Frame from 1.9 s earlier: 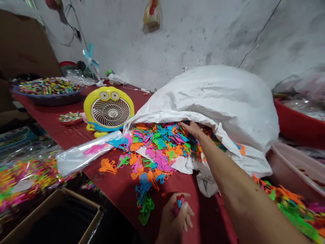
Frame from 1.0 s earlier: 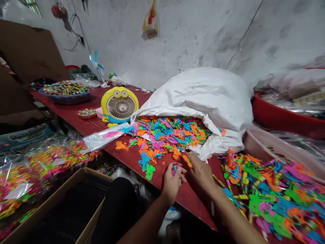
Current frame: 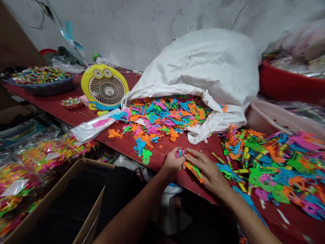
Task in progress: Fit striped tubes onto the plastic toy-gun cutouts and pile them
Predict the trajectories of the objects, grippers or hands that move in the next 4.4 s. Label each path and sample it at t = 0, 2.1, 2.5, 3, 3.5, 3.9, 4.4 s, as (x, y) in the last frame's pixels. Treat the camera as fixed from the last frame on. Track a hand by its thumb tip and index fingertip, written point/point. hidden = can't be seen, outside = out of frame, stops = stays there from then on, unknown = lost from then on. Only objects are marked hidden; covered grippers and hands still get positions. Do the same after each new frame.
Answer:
blue and green toy-gun cutouts: hidden hidden hidden hidden (180, 126) (181, 145) (199, 149)
left hand: (190, 154)/(187, 153) (184, 150)/(181, 148) (183, 151)/(181, 149) (181, 148)/(181, 148) (180, 146)/(179, 148) (182, 149)/(181, 153) (187, 155)/(189, 153)

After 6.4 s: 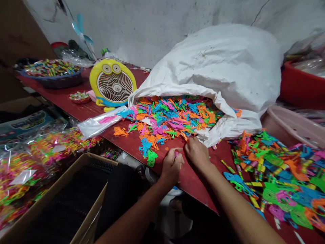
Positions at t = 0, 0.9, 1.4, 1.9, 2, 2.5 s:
bunch of striped tubes: (176, 155) (187, 158) (190, 166) hidden hidden hidden
orange toy-gun cutout: (185, 136) (200, 155) (206, 156) outside stops
left hand: (182, 153)/(183, 150) (189, 160)/(192, 161) (197, 165)/(197, 162) (209, 150)/(215, 143) (203, 145)/(208, 137) (200, 150)/(206, 141)
right hand: (187, 143)/(186, 144) (197, 165)/(196, 168) (209, 161)/(208, 168) (282, 154)/(278, 147) (245, 150)/(242, 144) (206, 145)/(201, 140)

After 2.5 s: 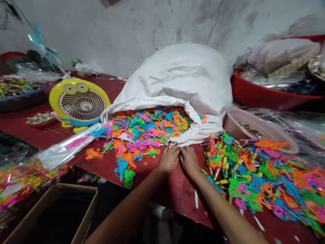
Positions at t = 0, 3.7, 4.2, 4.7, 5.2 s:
handful of yellow striped tubes: hidden hidden hidden (200, 137) (178, 156)
bunch of pink-tipped striped tubes: hidden hidden (165, 155) (168, 157) (159, 165)

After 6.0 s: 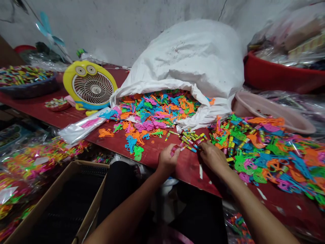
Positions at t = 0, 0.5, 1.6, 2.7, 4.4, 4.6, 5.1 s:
bunch of pink-tipped striped tubes: (174, 150) (174, 148) (168, 147) (159, 145) hidden (172, 148) (177, 152)
left hand: (179, 149)/(180, 148) (181, 145)/(179, 149) (177, 147)/(174, 144) (168, 143)/(165, 143) unknown
right hand: (204, 150)/(201, 149) (188, 155)/(186, 151) (182, 144)/(180, 147) (177, 141)/(174, 138) (182, 164)/(175, 145) (201, 153)/(199, 141) (204, 150)/(203, 150)

